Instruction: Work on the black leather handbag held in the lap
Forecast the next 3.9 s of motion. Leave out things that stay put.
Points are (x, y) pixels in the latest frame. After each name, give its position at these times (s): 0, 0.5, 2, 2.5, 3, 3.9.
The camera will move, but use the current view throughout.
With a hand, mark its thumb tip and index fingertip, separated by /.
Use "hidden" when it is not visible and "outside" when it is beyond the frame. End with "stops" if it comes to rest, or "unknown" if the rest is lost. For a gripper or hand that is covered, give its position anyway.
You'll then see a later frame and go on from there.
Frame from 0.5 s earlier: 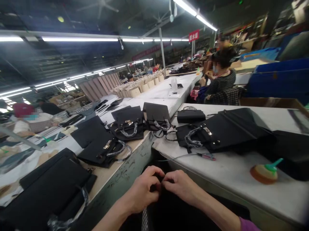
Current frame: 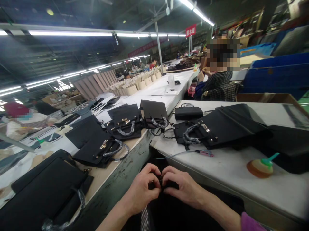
black leather handbag: (176, 212) (173, 210) hidden (163, 212) (166, 210) (170, 207)
left hand: (157, 190)/(160, 192) (154, 190)/(155, 186) unknown

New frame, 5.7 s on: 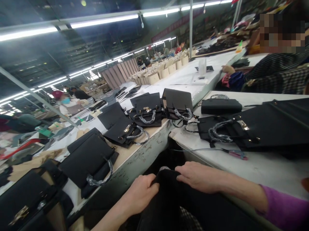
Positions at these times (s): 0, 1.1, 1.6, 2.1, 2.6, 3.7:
black leather handbag: (186, 205) (212, 205) (214, 205) (218, 197) (223, 190) (191, 189)
right hand: (180, 177)/(180, 181) (211, 179)/(222, 194) (202, 175)/(207, 184) (214, 186)/(207, 183) (214, 183)/(207, 179) (195, 171)/(199, 183)

